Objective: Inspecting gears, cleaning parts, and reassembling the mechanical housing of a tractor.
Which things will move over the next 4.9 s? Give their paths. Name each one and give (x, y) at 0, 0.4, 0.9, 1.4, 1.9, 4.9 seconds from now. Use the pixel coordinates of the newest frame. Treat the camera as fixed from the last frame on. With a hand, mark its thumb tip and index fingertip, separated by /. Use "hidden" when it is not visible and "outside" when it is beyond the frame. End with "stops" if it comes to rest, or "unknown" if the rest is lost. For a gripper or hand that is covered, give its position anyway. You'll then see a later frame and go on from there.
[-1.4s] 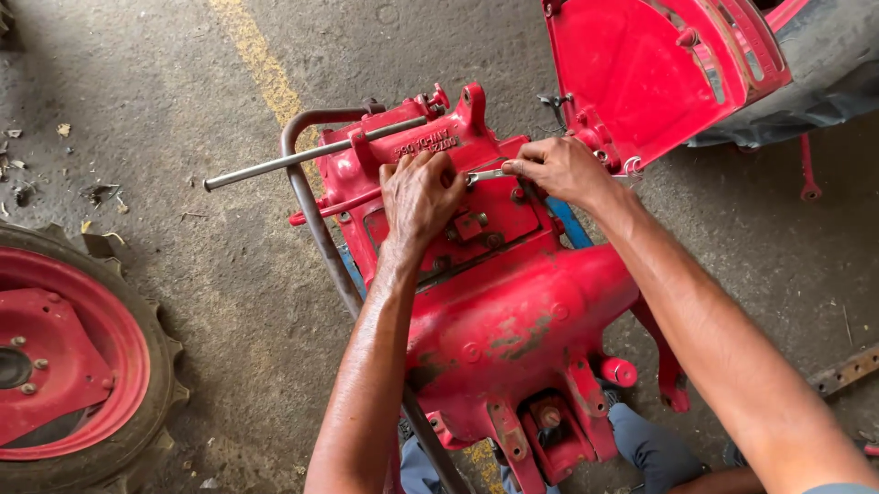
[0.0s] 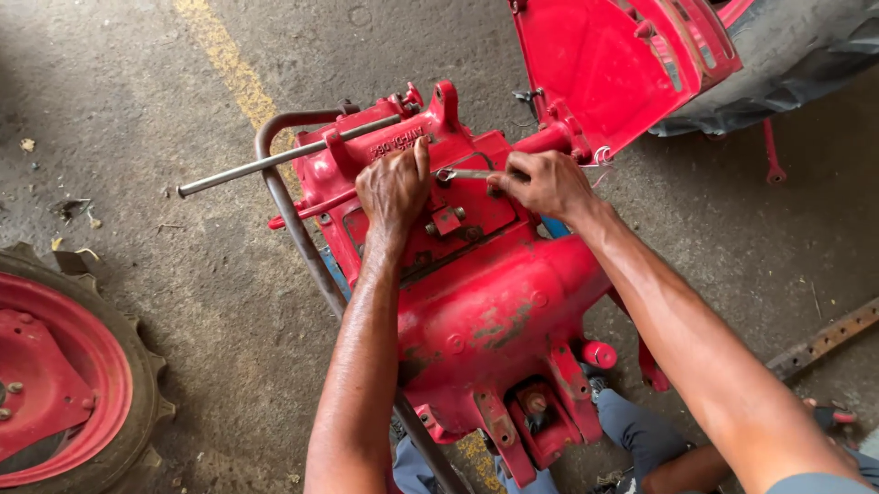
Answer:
silver ring spanner: (497, 176) (496, 253) (479, 268) (500, 291) (500, 291) hidden
left hand: (424, 141)/(415, 171) (426, 138)/(417, 166) (415, 157)/(407, 169) (424, 229)/(417, 229) (483, 332)/(445, 312) unknown
right hand: (495, 177)/(522, 178) (503, 258)/(506, 251) (524, 248)/(505, 239) (544, 256)/(530, 250) (523, 332)/(523, 289) (853, 207)/(815, 210)

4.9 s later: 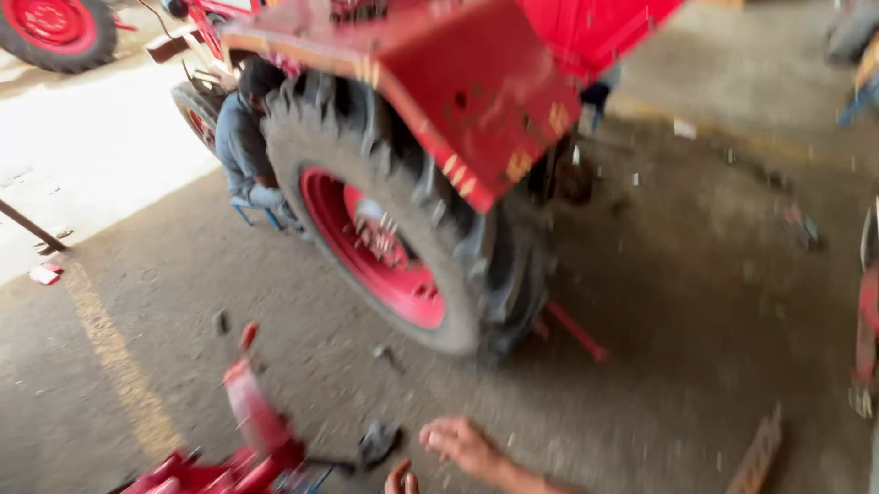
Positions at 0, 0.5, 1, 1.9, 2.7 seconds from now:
right hand: (434, 432)/(425, 435) (578, 407)/(570, 396) (638, 275)/(605, 279) (707, 214)/(688, 221) (732, 128)/(700, 141)

